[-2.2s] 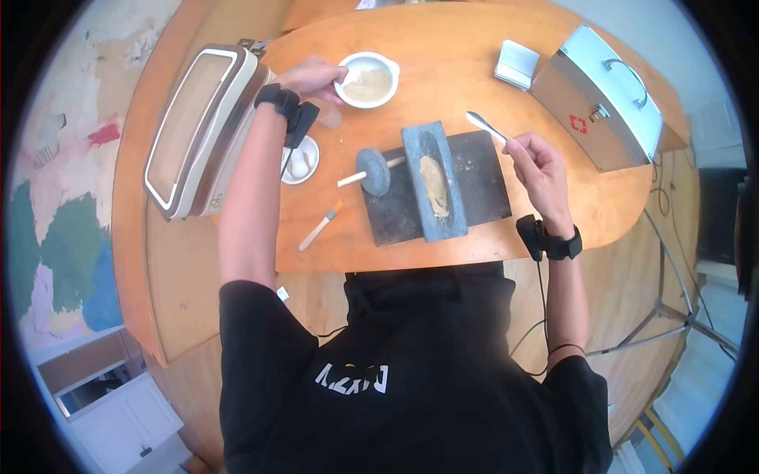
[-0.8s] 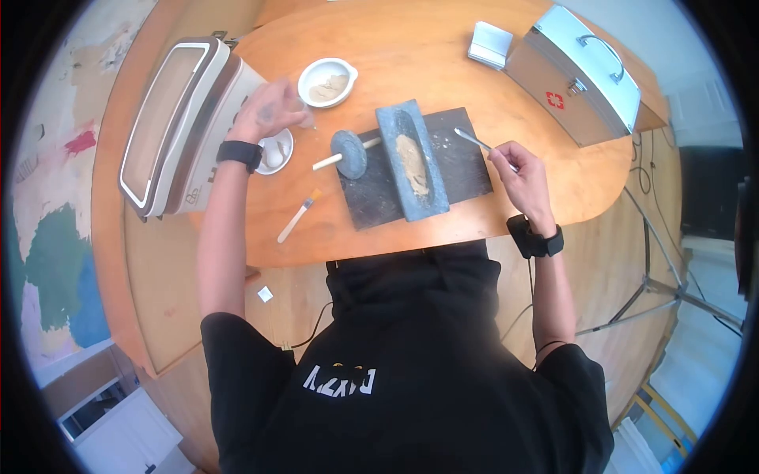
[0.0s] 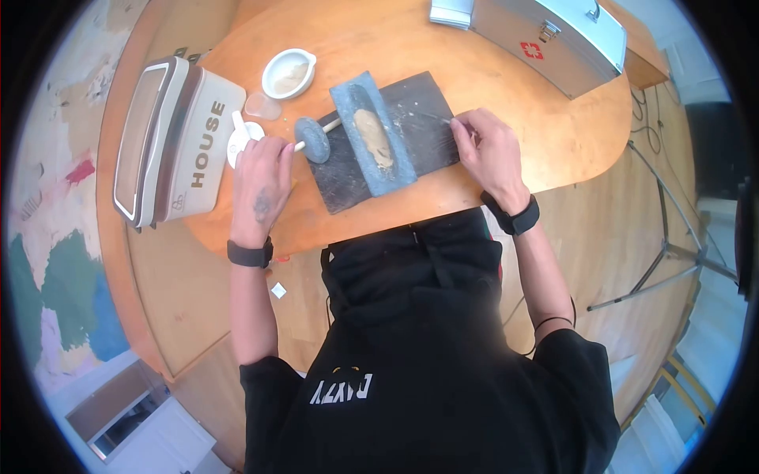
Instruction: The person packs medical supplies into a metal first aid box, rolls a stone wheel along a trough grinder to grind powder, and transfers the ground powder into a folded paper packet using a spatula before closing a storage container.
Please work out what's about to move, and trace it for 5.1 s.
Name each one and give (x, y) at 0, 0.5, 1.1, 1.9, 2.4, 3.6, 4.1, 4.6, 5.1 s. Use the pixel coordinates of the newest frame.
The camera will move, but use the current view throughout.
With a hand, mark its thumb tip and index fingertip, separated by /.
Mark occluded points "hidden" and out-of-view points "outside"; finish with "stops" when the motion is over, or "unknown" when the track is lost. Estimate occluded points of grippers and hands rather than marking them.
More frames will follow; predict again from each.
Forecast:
stone grinding wheel with wooden axle: (312, 140) (315, 142) (301, 146) (326, 158) (379, 163) (367, 112) (372, 126) (383, 144) (370, 107)
metal spatula: (441, 118) (444, 138) (426, 113) (425, 108) (401, 108) stops
left hand: (289, 147)/(284, 150) (298, 148)/(290, 163) (275, 160)/(283, 176) (297, 166)/(311, 177) (357, 166)/(357, 177) (344, 117)/(330, 128) (348, 132)/(336, 143) (353, 145)/(338, 159) (343, 113)/(331, 125)
right hand: (457, 123)/(460, 127) (451, 139)/(455, 145) (445, 120)/(449, 122) (440, 116)/(448, 120) (406, 154)/(409, 142) (386, 100)/(389, 96) (389, 113)/(397, 111) (403, 134)/(412, 133) (387, 100)/(393, 98)

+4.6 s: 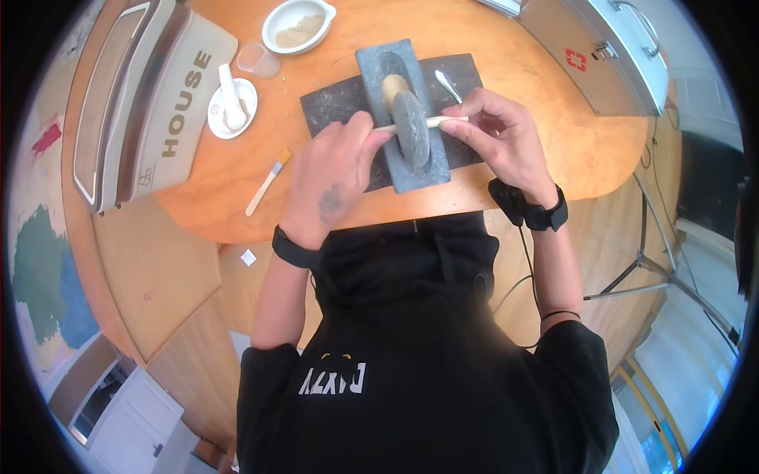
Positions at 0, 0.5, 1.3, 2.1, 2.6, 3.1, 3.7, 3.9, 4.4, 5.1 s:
stone grinding wheel with wooden axle: (412, 129) (399, 81) (396, 88) (403, 101) (400, 91) (401, 91) (405, 96) (409, 107) (404, 90) (410, 112)
left hand: (385, 129)/(359, 141) (375, 85)/(354, 96) (370, 90)/(352, 103) (377, 109)/(354, 119) (378, 99)/(350, 109) (378, 94)/(353, 108) (386, 103)/(355, 113) (387, 116)/(355, 127) (381, 96)/(350, 107) (384, 120)/(352, 136)
right hand: (446, 126)/(455, 126) (432, 80)/(437, 78) (430, 85)/(437, 85) (431, 99)/(439, 100) (429, 89)/(440, 92) (434, 90)/(446, 92) (436, 94)/(449, 96) (438, 103)/(454, 106) (432, 91)/(447, 94) (435, 105)/(452, 108)

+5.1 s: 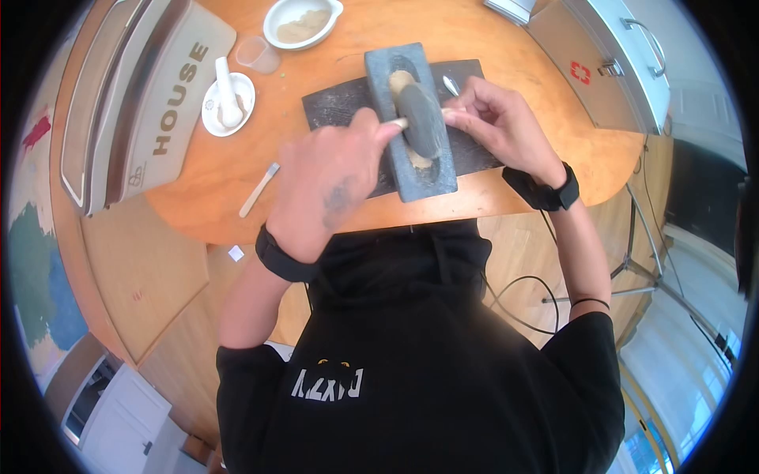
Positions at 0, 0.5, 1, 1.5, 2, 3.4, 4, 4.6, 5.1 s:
stone grinding wheel with wooden axle: (420, 121) (412, 88) (405, 90) (417, 128) (426, 140) (411, 89) (414, 108) (420, 117) (417, 103)
left hand: (394, 128)/(359, 142) (386, 92)/(347, 111) (372, 91)/(352, 106) (388, 123)/(360, 132) (402, 144)/(365, 153) (391, 98)/(356, 108) (394, 114)/(363, 122) (395, 121)/(361, 131) (392, 106)/(360, 119)
right hand: (445, 115)/(461, 118) (436, 87)/(452, 89) (435, 93)/(457, 98) (451, 132)/(474, 139) (463, 141)/(479, 146) (444, 87)/(464, 90) (449, 104)/(470, 108) (453, 112)/(472, 117) (450, 102)/(469, 107)

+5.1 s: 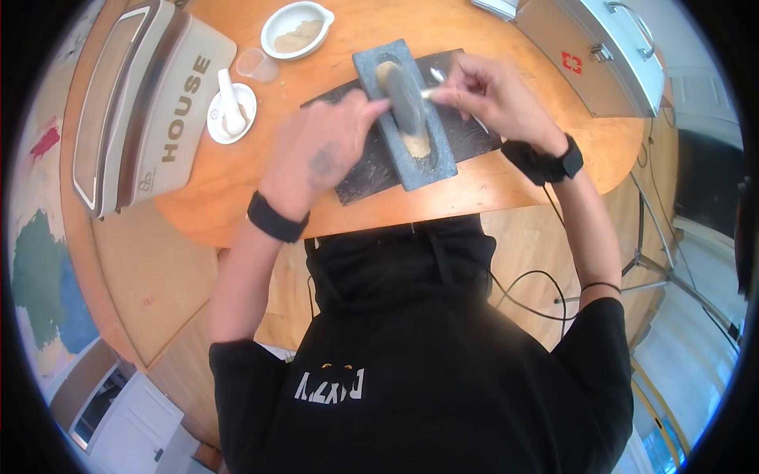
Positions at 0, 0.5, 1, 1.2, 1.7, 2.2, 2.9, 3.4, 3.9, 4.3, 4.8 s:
stone grinding wheel with wooden axle: (406, 101) (398, 88) (396, 80) (408, 108) (416, 116) (382, 63) (322, 146) (337, 156) (339, 165) (334, 173) (329, 170)
left hand: (380, 105)/(353, 120) (379, 95)/(354, 113) (373, 87)/(350, 102) (384, 110)/(356, 130) (392, 119)/(362, 140) (348, 72)/(345, 107) (293, 148)/(316, 157) (313, 156)/(332, 144) (315, 168)/(333, 159) (310, 175)/(331, 164) (309, 172)/(315, 195)
right hand: (437, 98)/(456, 101) (435, 83)/(455, 89) (430, 74)/(449, 77) (441, 95)/(459, 97) (447, 108)/(466, 112) (437, 56)/(449, 46) (482, 94)/(491, 90) (477, 116)/(490, 106) (481, 108)/(489, 107) stops

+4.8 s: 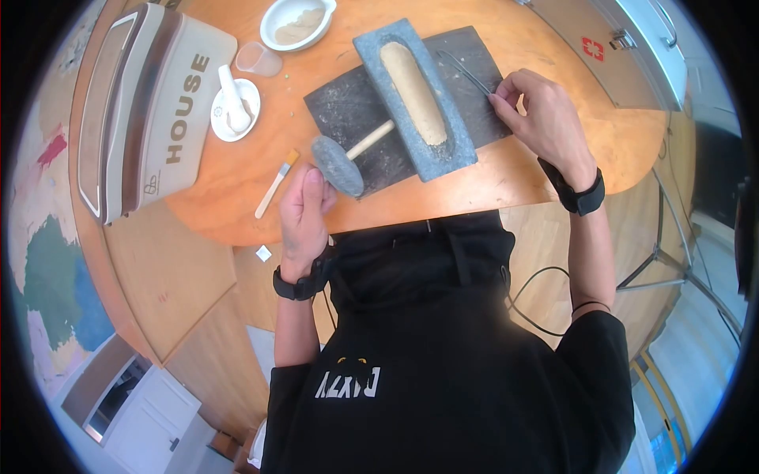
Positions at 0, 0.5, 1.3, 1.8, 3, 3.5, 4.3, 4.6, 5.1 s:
stone grinding wheel with wooden axle: (338, 166) (350, 156) (356, 151) stops
metal spatula: (474, 79) (476, 76) (505, 61) (482, 36) (447, 37) (444, 39) (442, 40) stops
left hand: (315, 170)/(322, 195) (314, 164)/(320, 194) (308, 174)/(323, 190) (324, 206)/(325, 217) (333, 201)/(330, 217) stops
right hand: (501, 98)/(509, 100) (499, 97)/(508, 99) (509, 59)/(509, 57) (498, 37)/(485, 24) (460, 38)/(449, 30) (453, 43)/(440, 34) stops

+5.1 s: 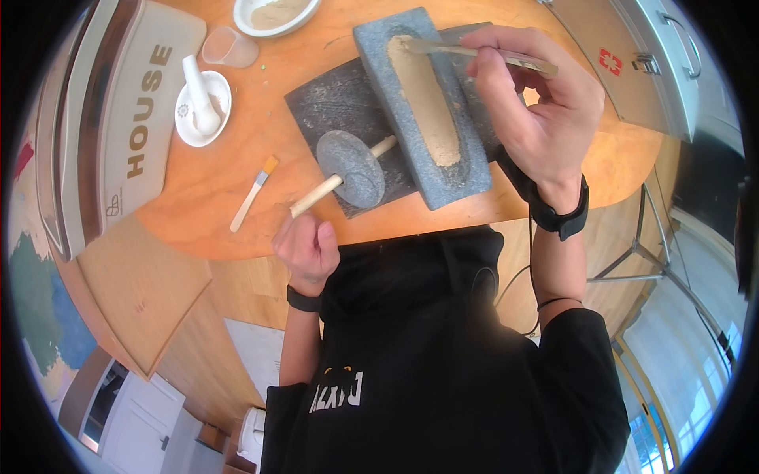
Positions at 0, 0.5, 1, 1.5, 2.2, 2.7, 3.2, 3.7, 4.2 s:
metal spatula: (479, 53) (476, 52) (478, 48) (502, 65) (552, 131) (578, 149) (586, 150) (558, 133) (565, 170)
left hand: (325, 217)/(315, 235) (325, 216)/(315, 235) (326, 216)/(316, 235) (291, 255)/(295, 251) (453, 130)/(450, 123) (500, 135)/(497, 135) (506, 135)/(507, 135) (287, 159)/(273, 155) (284, 126)/(272, 119)
right hand: (490, 51)/(472, 43) (485, 51)/(467, 40) (487, 50)/(469, 37) (515, 71)/(499, 54) (564, 134)/(556, 121) (586, 157)/(580, 144) (591, 157)/(588, 145) (565, 145)/(563, 134) (575, 180)/(571, 165)

